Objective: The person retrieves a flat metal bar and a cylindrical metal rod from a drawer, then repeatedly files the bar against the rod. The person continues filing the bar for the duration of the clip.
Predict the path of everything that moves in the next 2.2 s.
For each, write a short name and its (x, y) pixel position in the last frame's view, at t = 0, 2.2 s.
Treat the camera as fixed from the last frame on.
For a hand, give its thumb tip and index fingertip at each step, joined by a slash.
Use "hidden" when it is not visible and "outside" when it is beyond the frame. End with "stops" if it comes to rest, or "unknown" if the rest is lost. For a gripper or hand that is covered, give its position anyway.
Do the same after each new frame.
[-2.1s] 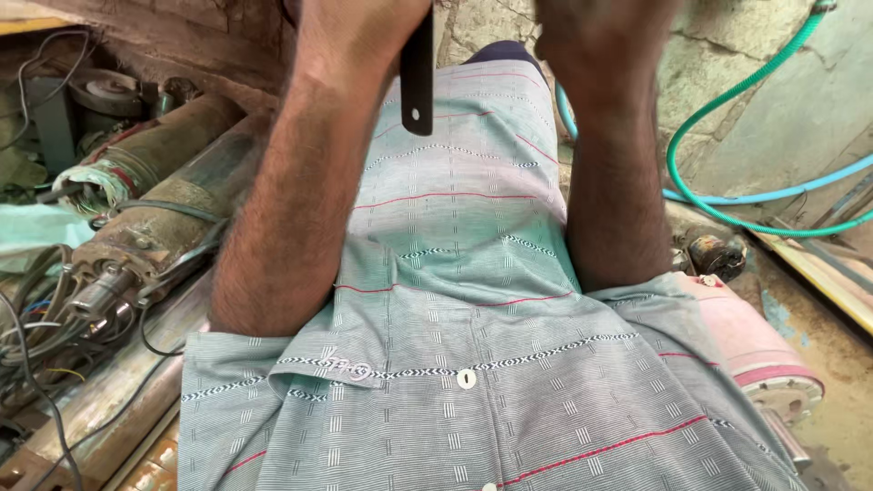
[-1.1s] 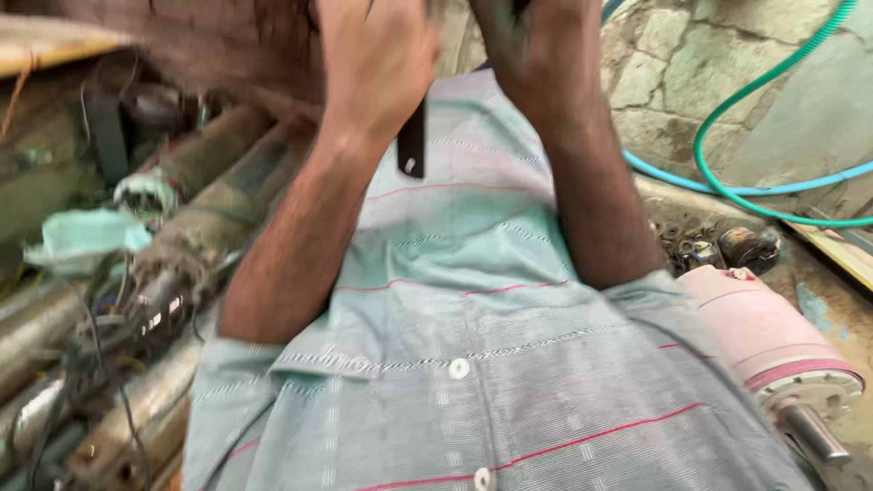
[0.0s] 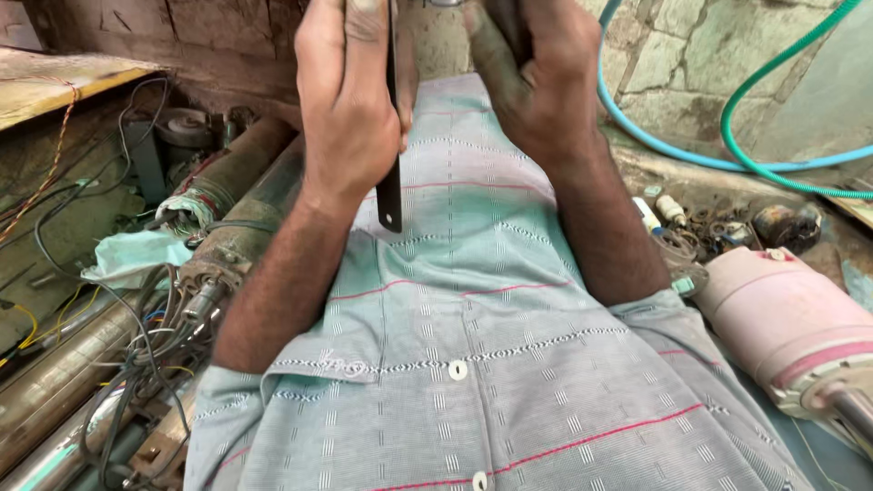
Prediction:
flat dark metal bar: (391, 82) (363, 59)
left hand: outside/(409, 22) outside/(381, 22)
right hand: (472, 17)/(499, 26) outside/(452, 14)

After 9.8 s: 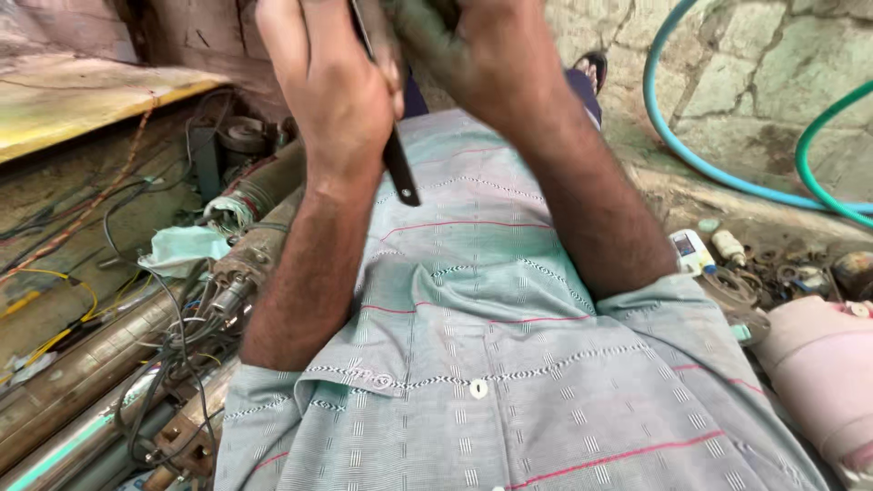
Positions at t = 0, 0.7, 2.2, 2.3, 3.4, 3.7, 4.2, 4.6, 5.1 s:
flat dark metal bar: (368, 55) outside outside outside outside outside outside outside outside
cylindrical metal rod: hidden outside outside outside outside (504, 10) (507, 22) outside outside
left hand: outside (243, 82)/(271, 111) (261, 14)/(279, 45) (259, 9)/(281, 50) (332, 73)/(363, 90) (304, 10)/(349, 27) outside outside outside
right hand: (407, 1)/(439, 14) (581, 20)/outside (535, 23)/outside (596, 27)/outside (500, 21)/outside (477, 71)/(502, 0) (482, 89)/(502, 19) outside outside

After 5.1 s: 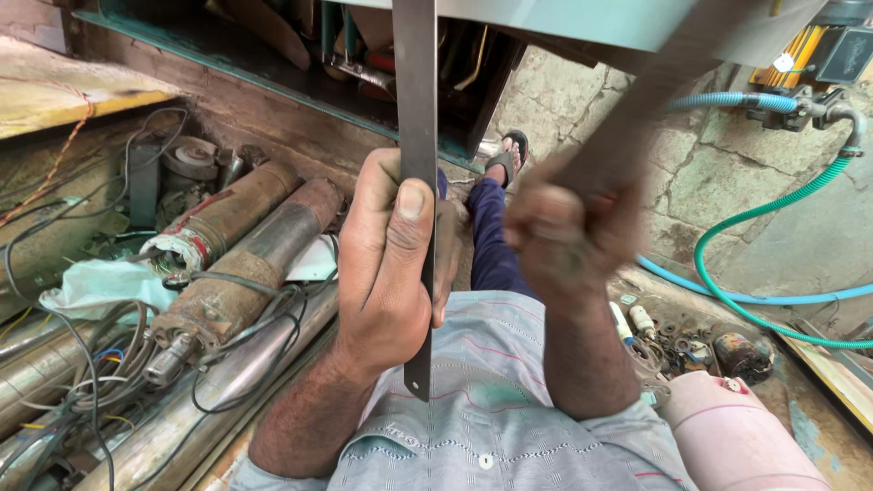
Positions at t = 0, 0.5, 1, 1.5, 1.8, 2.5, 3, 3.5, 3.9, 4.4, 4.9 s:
flat dark metal bar: (417, 136) (433, 107) (469, 68) (490, 101) (498, 139) (472, 108) (449, 107) (458, 87) (455, 106) (449, 96) (454, 106)
cylindrical metal rod: (648, 109) (582, 119) (556, 109) (558, 105) (527, 103) (601, 110) (498, 90) (548, 107) (619, 115) (527, 112) (627, 122)
left hand: (409, 188)/(447, 190) (420, 122)/(450, 146) (464, 61)/(493, 90) (473, 61)/(499, 77) (489, 30)/(521, 46) (461, 36)/(484, 74) (442, 54)/(450, 88) (463, 93)/(473, 118) (451, 118)/(460, 149) (452, 96)/(460, 119) (436, 73)/(463, 91)
right hand: (524, 193)/(600, 99) (547, 198)/(617, 119) (534, 171)/(609, 93) (539, 162)/(626, 89) (504, 171)/(549, 99) (548, 150)/(599, 94) (476, 127)/(553, 60) (513, 165)/(583, 96) (539, 171)/(615, 103) (498, 166)/(563, 97) (541, 161)/(617, 99)

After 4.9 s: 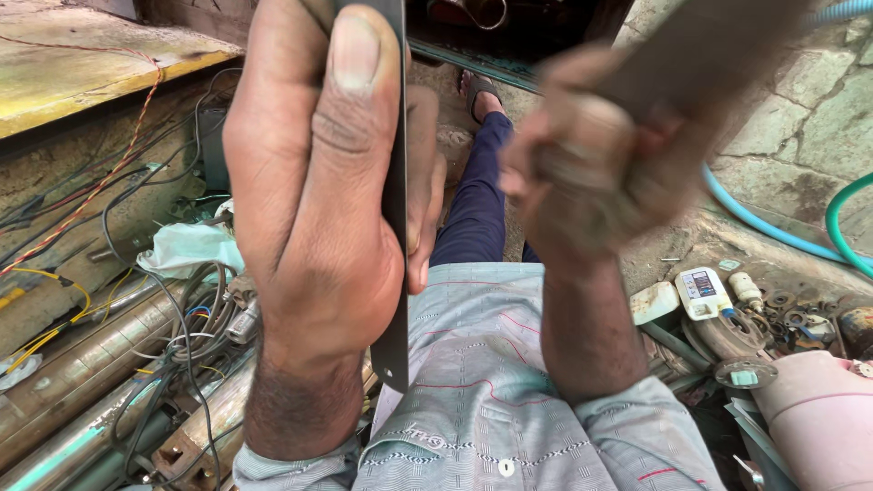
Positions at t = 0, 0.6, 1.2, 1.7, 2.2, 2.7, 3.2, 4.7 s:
flat dark metal bar: (391, 68) (351, 33) (407, 68) (445, 110) (456, 119) (390, 53) (379, 62) (444, 134)
cylindrical metal rod: (689, 61) (593, 46) (642, 61) (594, 67) (687, 87) (609, 78) (577, 77) (643, 95)
left hand: (347, 20)/(407, 43) (326, 55)/(379, 67) (365, 34)/(410, 58) (409, 14)/(454, 5) outside/(484, 19) (376, 78)/(407, 102) (380, 89)/(400, 96) outside/(460, 55)
right hand: (559, 126)/(675, 25) (504, 102)/(524, 44) (590, 131)/(714, 61) (548, 122)/(673, 15) (588, 124)/(739, 28) (561, 129)/(678, 52) (516, 125)/(676, 16) (510, 90)/(593, 16)

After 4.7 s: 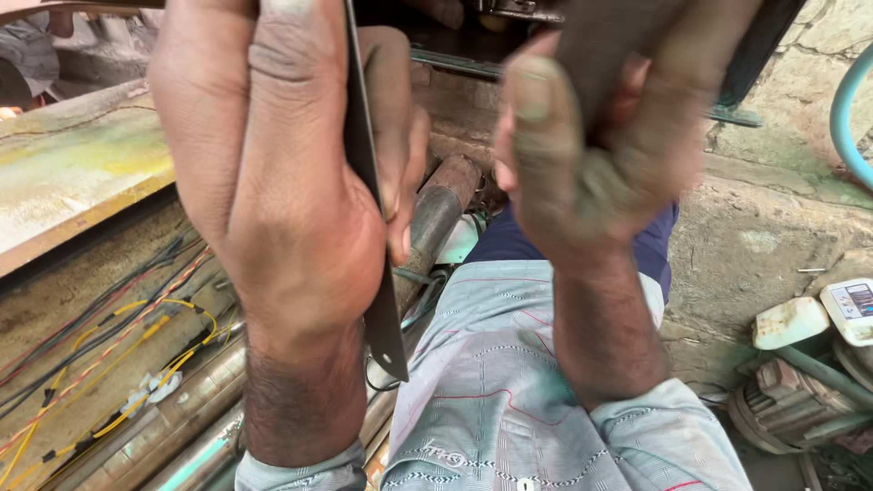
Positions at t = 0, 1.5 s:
flat dark metal bar: (357, 109) outside
cylindrical metal rod: (610, 48) outside
right hand: (475, 71)/outside outside

